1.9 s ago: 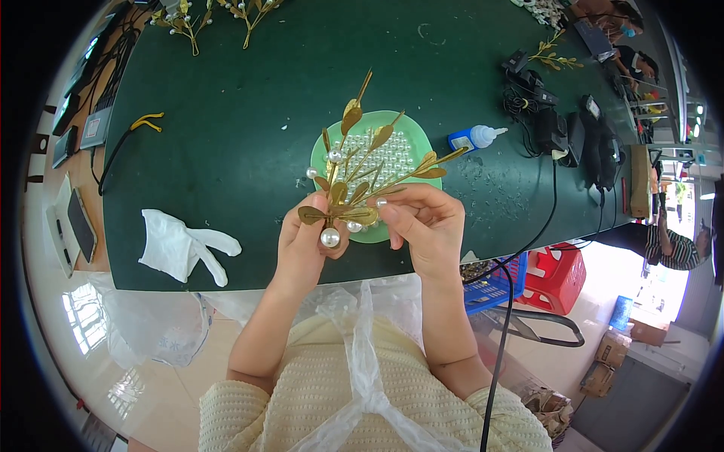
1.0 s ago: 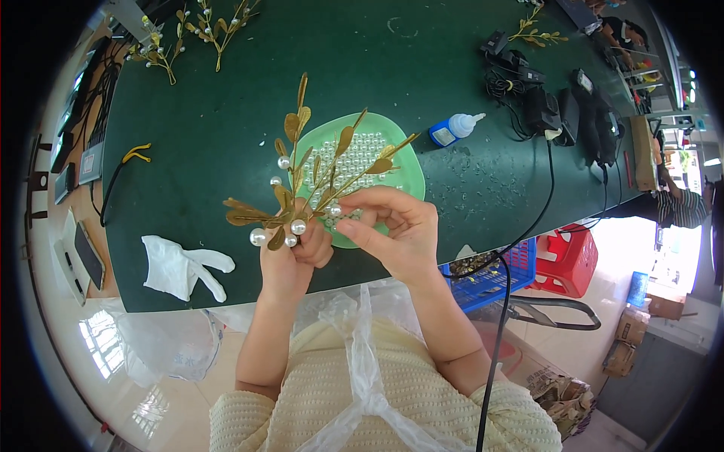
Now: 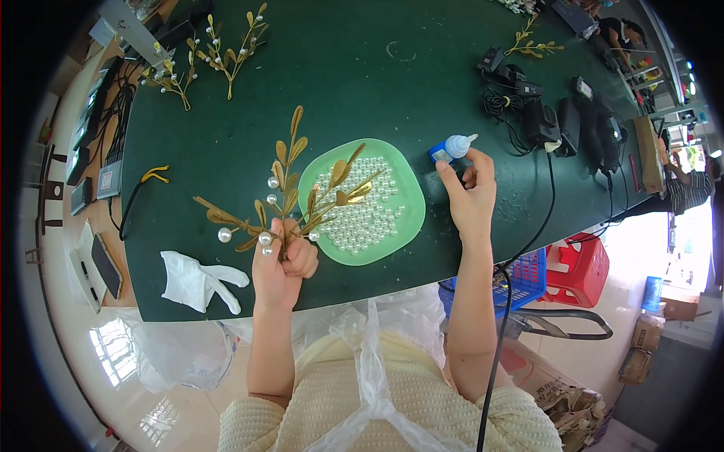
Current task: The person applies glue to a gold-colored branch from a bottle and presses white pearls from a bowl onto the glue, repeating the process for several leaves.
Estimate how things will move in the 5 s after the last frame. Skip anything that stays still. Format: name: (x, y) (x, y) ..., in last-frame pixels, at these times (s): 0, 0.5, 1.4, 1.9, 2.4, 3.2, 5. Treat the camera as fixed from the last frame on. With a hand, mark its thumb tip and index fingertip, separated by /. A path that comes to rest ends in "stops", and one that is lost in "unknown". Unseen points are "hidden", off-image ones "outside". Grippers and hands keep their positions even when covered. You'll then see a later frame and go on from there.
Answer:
gold leafy branch with pearls: (290, 203) (294, 207) (297, 210) (297, 212) (298, 213) (296, 212) (313, 271)
blue glue bottle: (449, 150) (462, 190) (419, 235) (391, 267) (387, 267) (385, 274) (421, 287)
small white pearl: (313, 235) (307, 238) (310, 238) (311, 241) (312, 244) (311, 242) (322, 280)
right hand: (441, 168)/(463, 146) (470, 203)/(463, 191) (425, 242)/(430, 234) (382, 286)/(406, 257) (378, 285)/(401, 258) (375, 290)/(401, 267) (427, 291)/(441, 276)

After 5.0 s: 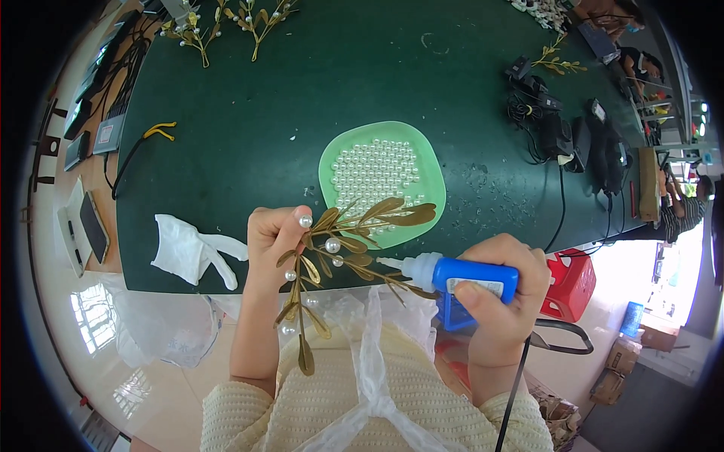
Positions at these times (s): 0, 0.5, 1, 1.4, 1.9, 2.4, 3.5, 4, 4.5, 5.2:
gold leafy branch with pearls: (328, 251) (337, 253) (340, 254) (339, 254) (317, 243) (309, 243) (316, 245) (317, 246) (318, 246) (331, 252)
blue glue bottle: (462, 277) (440, 284) (437, 281) (431, 284) (516, 199) (468, 151) stops
small white pearl: (337, 261) (342, 259) (342, 256) (341, 256) (328, 251) (321, 252) (328, 254) (329, 255) (329, 255) (341, 261)
small white pearl: hidden hidden hidden hidden hidden hidden hidden hidden (417, 200) (391, 232)
left hand: (302, 206)/(299, 245) (308, 212)/(300, 242) (310, 211)/(296, 242) (309, 212)/(296, 241) (284, 203)/(288, 241) (275, 210)/(283, 230) (282, 207)/(293, 240) unknown
right hand: (459, 282)/(473, 269) (433, 296)/(449, 283) (437, 284)/(452, 279) (431, 289)/(446, 280) (534, 210)/(509, 197) (462, 163)/(474, 149) (419, 213)/(420, 202) (428, 212)/(421, 205) (427, 208)/(426, 200) (394, 245)/(394, 223)

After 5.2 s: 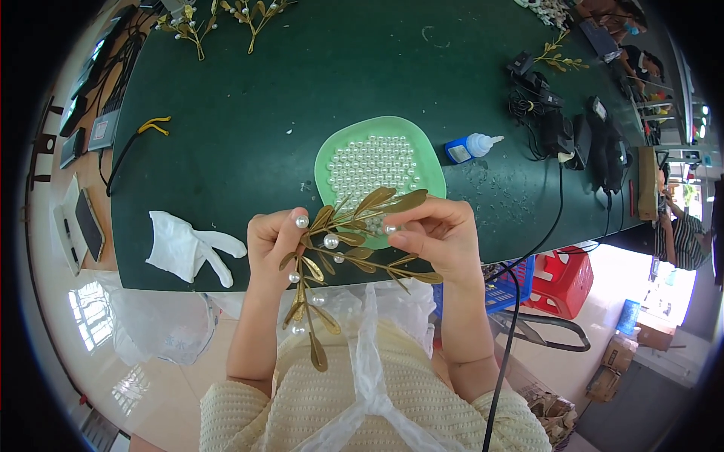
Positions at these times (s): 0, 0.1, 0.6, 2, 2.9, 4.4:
small white pearl: (390, 228) (385, 234) (378, 253) (371, 260) (360, 263) (363, 258)
right hand: (393, 242)/(393, 219) (389, 247)/(390, 225) (378, 264)/(378, 244) (374, 267)/(375, 252) (369, 269)/(367, 251) (365, 264)/(371, 243)

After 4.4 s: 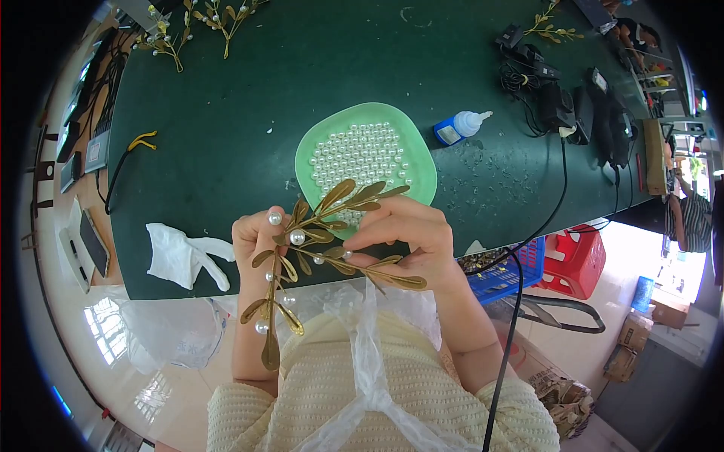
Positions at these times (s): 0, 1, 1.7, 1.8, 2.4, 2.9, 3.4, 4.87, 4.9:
gold leafy branch with pearls: (303, 249) hidden (301, 247) (300, 248) (300, 243) (301, 237) (301, 214) (310, 214) (309, 214)
blue glue bottle: (457, 128) (457, 128) (457, 128) (457, 128) (458, 127) (495, 140) (524, 211) (487, 267) (486, 268)
small white pearl: (318, 259) hidden (316, 256) (315, 257) (317, 254) (316, 249) (315, 229) (326, 234) (325, 235)
small white pearl: (347, 254) (348, 253) (345, 250) (345, 250) (345, 247) (343, 240) hidden hidden hidden
right hand: (352, 260)/(352, 238) (356, 258)/(355, 239) (371, 247)/(371, 230) (409, 225)/(411, 213) (451, 145)/(472, 121) (486, 147)/(485, 137) (528, 232)/(504, 202) (473, 261)/(500, 250) (472, 261)/(500, 250)

